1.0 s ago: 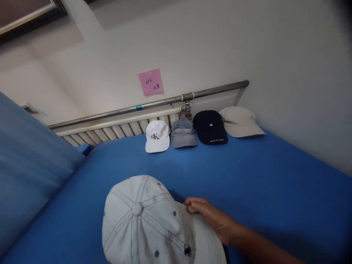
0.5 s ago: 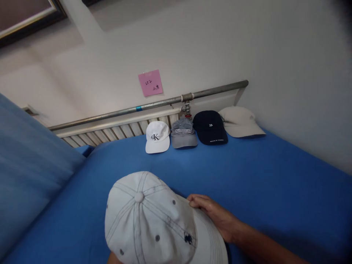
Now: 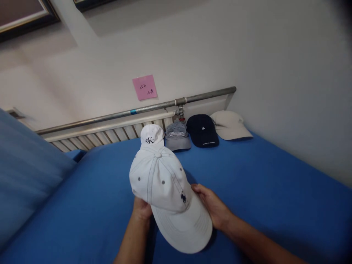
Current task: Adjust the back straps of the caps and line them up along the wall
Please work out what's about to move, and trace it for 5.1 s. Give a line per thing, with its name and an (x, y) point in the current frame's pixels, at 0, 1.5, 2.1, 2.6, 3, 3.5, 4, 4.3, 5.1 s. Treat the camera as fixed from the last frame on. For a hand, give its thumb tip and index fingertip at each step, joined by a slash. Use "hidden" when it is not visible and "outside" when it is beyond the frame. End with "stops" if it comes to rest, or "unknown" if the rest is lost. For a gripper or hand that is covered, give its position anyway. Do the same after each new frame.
white cap with navy pony logo: (168, 194) (171, 188) (177, 193) (189, 180) (186, 179) (127, 167) (121, 144) (127, 142) (128, 144)
right hand: (190, 188)/(190, 191) (192, 183)/(187, 175) (198, 183)/(193, 172) (206, 167)/(202, 166) (206, 166)/(199, 165) (195, 173)/(192, 178) (190, 171)/(187, 178) (188, 174)/(186, 180) (184, 182)/(185, 186)

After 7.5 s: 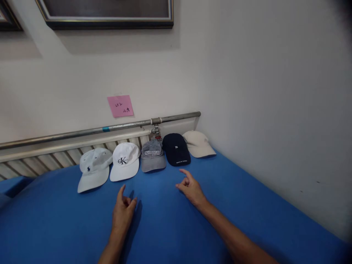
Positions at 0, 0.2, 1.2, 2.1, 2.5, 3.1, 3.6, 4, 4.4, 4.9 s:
beige cap: (199, 144) (199, 144) (199, 144) (204, 146) (206, 146) (158, 168) (144, 206) (141, 211) (144, 209) (141, 206)
left hand: (136, 194)/(124, 184) (135, 197)/(118, 181) (139, 202)/(132, 188) unknown
right hand: (177, 184)/(178, 170) (185, 182)/(187, 161) (193, 174)/(195, 160) unknown

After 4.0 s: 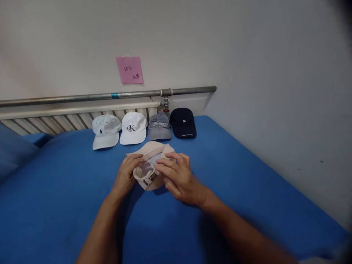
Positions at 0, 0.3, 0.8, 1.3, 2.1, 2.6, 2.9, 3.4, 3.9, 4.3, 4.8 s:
beige cap: (151, 165) (155, 162) (152, 160) (152, 163) (149, 165) (145, 170) (146, 172) (149, 173) (148, 171) (150, 172) (153, 173)
left hand: (141, 167)/(145, 162) (146, 178)/(152, 170) (158, 177)/(160, 173) (161, 180)/(163, 183) (156, 175)/(150, 184) (152, 179)/(149, 188) (158, 197)/(161, 199) (154, 186)/(155, 187) (154, 180)/(157, 181) (155, 179)/(157, 178) (131, 172)/(130, 165)
right hand: (169, 176)/(157, 167) (167, 172)/(161, 171) (164, 174)/(159, 170) (170, 174)/(163, 175) (161, 180)/(160, 183) (170, 168)/(168, 167) (165, 170)/(155, 168) (168, 170)/(161, 168) (165, 171)/(158, 171) (170, 164)/(161, 164) (184, 151)/(179, 151)

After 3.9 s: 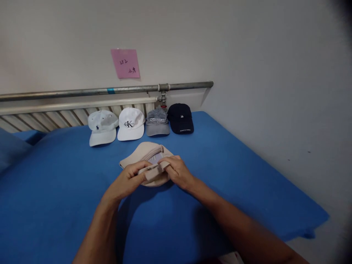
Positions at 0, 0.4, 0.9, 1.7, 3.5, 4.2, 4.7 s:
white cap with navy pony logo: (103, 127) (103, 127) (103, 127) (103, 127) hidden (163, 168) (160, 164)
beige cap: (149, 163) (151, 164) (153, 166) outside (26, 214) stops
left hand: (154, 172)/(157, 174) (155, 172)/(157, 171) (130, 166)/(130, 159) outside (136, 154)/(135, 148) (150, 174)/(152, 172) (158, 173)/(162, 168)
right hand: (165, 164)/(157, 165) (169, 158)/(160, 157) (183, 144)/(178, 145) (178, 146)/(176, 148) unknown

